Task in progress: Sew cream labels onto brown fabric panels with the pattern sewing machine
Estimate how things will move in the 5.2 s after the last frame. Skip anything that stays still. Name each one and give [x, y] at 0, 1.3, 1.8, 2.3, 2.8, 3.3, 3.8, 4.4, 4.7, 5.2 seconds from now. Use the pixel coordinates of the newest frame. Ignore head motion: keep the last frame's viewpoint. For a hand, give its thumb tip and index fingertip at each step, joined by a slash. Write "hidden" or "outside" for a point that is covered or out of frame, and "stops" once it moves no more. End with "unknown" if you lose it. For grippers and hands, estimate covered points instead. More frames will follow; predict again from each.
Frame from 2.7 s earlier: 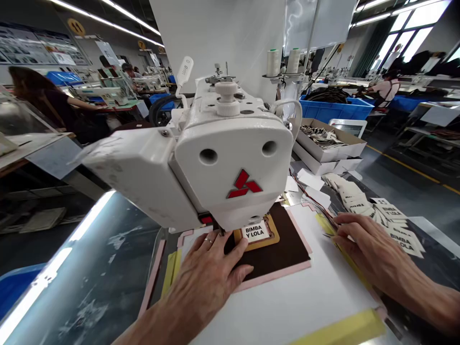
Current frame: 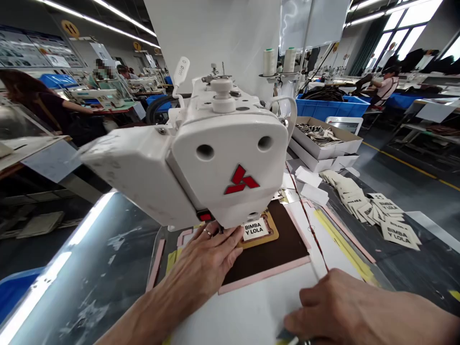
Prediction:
metal thread snips: [297, 340] [261, 230] [261, 230] [261, 230] [262, 228] [315, 293] stops
left hand: [236, 248]/[244, 227] [231, 251]/[247, 237] [233, 251]/[247, 235] [233, 255]/[246, 240] [233, 261]/[246, 239] [239, 273]/[247, 238] [235, 267]/[246, 240] [233, 289]/[236, 241] [245, 268]/[241, 242] [228, 268]/[233, 242]
right hand: [304, 336]/[307, 334] [267, 232]/[258, 229] [267, 232]/[257, 228] [267, 233]/[256, 228] [270, 233]/[259, 227] [270, 253]/[258, 235] [266, 249]/[256, 235] [288, 247]/[287, 238] [273, 245]/[265, 227] [267, 247]/[257, 233]

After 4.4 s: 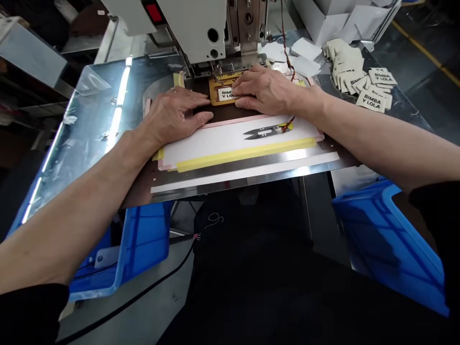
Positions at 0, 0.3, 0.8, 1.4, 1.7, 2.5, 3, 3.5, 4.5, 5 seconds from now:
left hand: [186, 108]/[200, 95] [206, 113]/[207, 100] [193, 114]/[198, 97] [191, 115]/[199, 103] [200, 112]/[210, 95] [198, 107]/[211, 94] [211, 114]/[220, 92] [209, 115]/[219, 96] [213, 102]/[215, 90] [209, 111]/[216, 94]
right hand: [243, 91]/[253, 104] [235, 101]/[234, 94] [227, 98]/[222, 92] [229, 98]/[225, 91] [224, 97]/[224, 97] [221, 100]/[218, 96] [222, 102]/[219, 99] [218, 103]/[217, 96] [221, 92]/[220, 96] [221, 89]/[220, 96]

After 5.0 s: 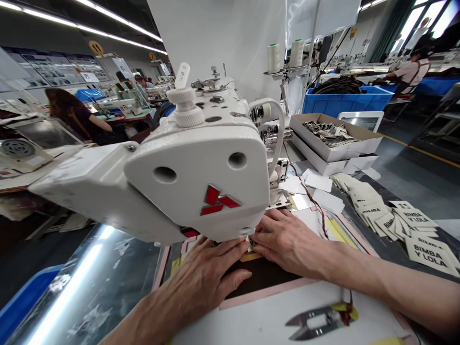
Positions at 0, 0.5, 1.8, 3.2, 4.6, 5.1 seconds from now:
left hand: [242, 270]/[249, 246] [234, 274]/[250, 251] [219, 282]/[232, 260] stops
right hand: [255, 246]/[252, 243] [257, 248]/[250, 243] [254, 255]/[255, 247] [259, 252]/[253, 247] [260, 268]/[246, 250] [260, 271]/[248, 254]

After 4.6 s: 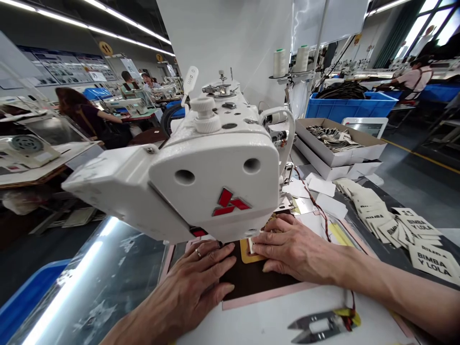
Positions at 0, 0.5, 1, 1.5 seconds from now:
left hand: [226, 282]/[236, 260] [222, 283]/[237, 259] [223, 274]/[236, 252] [222, 267]/[235, 246]
right hand: [263, 269]/[250, 251] [263, 272]/[251, 255] [261, 260]/[250, 245] [260, 250]/[249, 238]

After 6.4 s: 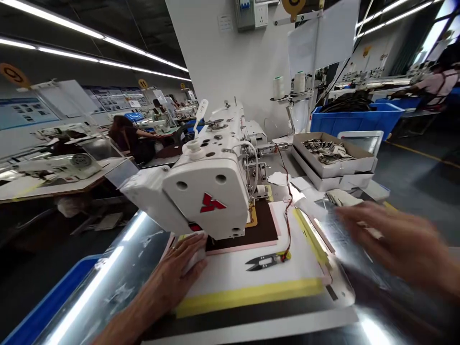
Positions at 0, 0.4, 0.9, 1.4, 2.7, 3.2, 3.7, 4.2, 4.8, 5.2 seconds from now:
left hand: [204, 262]/[207, 242] [210, 259]/[213, 238] [209, 259]/[213, 238] [208, 261]/[212, 238] [215, 284]/[221, 263] [215, 282]/[220, 263] [214, 282]/[219, 264] [215, 283]/[219, 265] [213, 281]/[219, 262] [223, 277]/[226, 260]
right hand: [353, 224]/[330, 207] [310, 220]/[301, 212] [313, 222]/[304, 213] [308, 220]/[302, 212] [312, 222]/[310, 221] [313, 223]/[310, 223] [313, 223]/[310, 223] [313, 223]/[310, 223] [316, 222]/[310, 220] [318, 222]/[316, 221]

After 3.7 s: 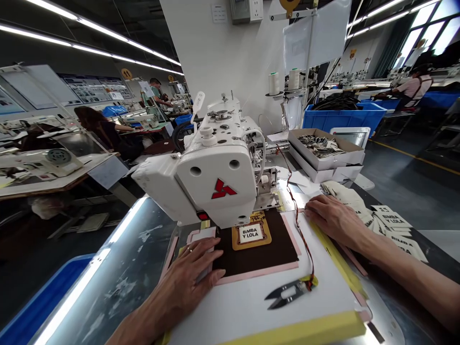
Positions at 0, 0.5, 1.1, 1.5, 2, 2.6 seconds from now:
left hand: [219, 270]/[222, 254] [219, 271]/[222, 254] [217, 269]/[221, 251] [227, 265]/[229, 249] [226, 255]/[232, 248] [225, 257]/[231, 249]
right hand: [310, 211]/[306, 211] [310, 211]/[306, 211] [312, 209]/[307, 209] [315, 209]/[312, 210] [301, 227]/[294, 224] [305, 226]/[297, 223]

